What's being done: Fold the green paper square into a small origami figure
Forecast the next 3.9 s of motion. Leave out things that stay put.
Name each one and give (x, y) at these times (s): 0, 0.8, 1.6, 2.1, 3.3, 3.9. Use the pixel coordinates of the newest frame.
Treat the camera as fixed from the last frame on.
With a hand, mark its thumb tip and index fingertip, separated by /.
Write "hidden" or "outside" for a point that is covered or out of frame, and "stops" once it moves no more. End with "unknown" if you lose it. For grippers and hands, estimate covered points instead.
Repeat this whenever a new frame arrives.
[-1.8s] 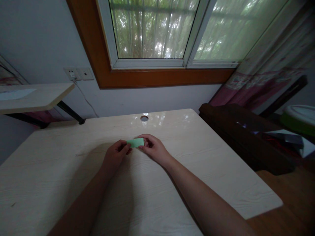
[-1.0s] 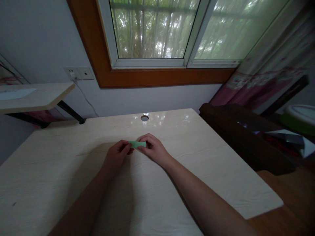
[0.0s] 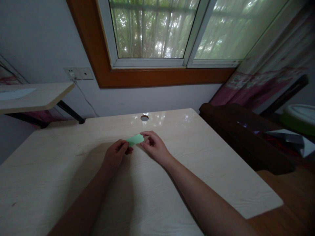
green paper square: (135, 140) (135, 141) (135, 147) (136, 145) (135, 148) (133, 145)
left hand: (129, 144)/(130, 146) (129, 144)/(130, 146) (131, 145)/(133, 150) (129, 145)/(129, 145) (131, 146)/(130, 146) (128, 143)/(125, 136)
right hand: (142, 144)/(142, 134) (142, 143)/(143, 138) (140, 149)/(137, 149) (142, 149)/(139, 147) (144, 149)/(137, 149) (143, 147)/(136, 145)

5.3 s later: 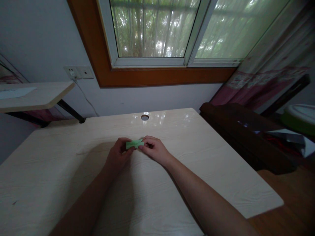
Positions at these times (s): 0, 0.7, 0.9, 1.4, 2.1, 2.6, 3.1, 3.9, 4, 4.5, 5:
left hand: (133, 149)/(130, 143) (135, 149)/(135, 143) (135, 149)/(135, 144) (135, 149)/(133, 144) (135, 149)/(133, 144) (135, 149)/(132, 145) (135, 148)/(131, 144) (135, 149)/(133, 144) stops
right hand: (139, 147)/(140, 149) (141, 144)/(142, 144) (141, 144)/(142, 144) (140, 146)/(136, 143) (140, 147)/(137, 142) (140, 147)/(136, 143) (140, 147)/(136, 143) (139, 148)/(137, 143) (139, 147)/(137, 144) (139, 147)/(139, 147) (139, 147)/(138, 147)

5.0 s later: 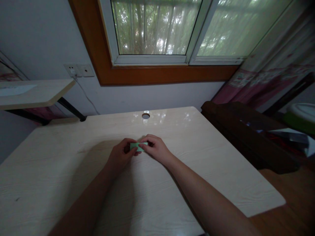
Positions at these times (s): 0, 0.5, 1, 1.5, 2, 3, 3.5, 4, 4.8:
right hand: (140, 145)/(140, 145) (140, 145)/(140, 147) (140, 145)/(141, 147) (141, 144)/(142, 147) (141, 144)/(142, 146) (141, 144)/(142, 146) (140, 145)/(141, 147) (141, 145)/(141, 146) (145, 138)/(143, 142)

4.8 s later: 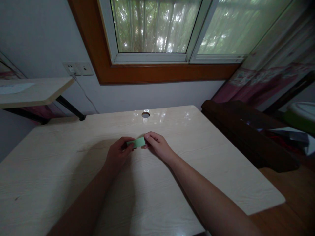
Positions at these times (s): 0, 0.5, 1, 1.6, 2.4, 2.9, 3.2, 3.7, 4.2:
right hand: (145, 136)/(143, 141) (145, 140)/(143, 141) (145, 140)/(143, 141) (144, 139)/(143, 139) (142, 141)/(143, 144) (143, 143)/(142, 139) stops

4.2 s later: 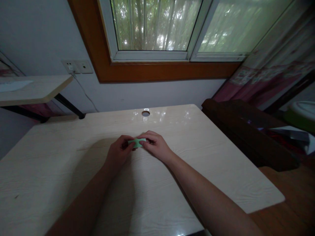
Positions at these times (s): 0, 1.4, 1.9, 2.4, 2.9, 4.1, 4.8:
right hand: (141, 142)/(137, 139) (142, 144)/(139, 137) (141, 144)/(138, 137) (141, 144)/(139, 137) (139, 149)/(137, 137) (144, 138)/(144, 131) (142, 142)/(140, 135)

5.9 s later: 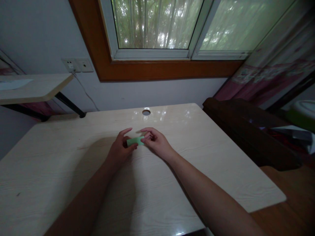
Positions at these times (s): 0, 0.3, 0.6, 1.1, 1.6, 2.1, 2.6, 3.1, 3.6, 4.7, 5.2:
left hand: (137, 144)/(131, 129) (136, 144)/(131, 130) (135, 141)/(128, 129) (132, 138)/(125, 128) (134, 141)/(133, 136) (135, 142)/(134, 138) (136, 145)/(137, 140) (136, 144)/(136, 143) (137, 143)/(136, 143) (132, 138)/(131, 139) (132, 138)/(131, 139)
right hand: (142, 140)/(141, 132) (140, 144)/(138, 134) (141, 141)/(141, 133) (143, 139)/(144, 131) (141, 143)/(139, 134) (141, 142)/(138, 136) (143, 139)/(140, 135) (143, 139)/(139, 139) (140, 143)/(139, 142) (145, 138)/(143, 138) (143, 139)/(141, 139)

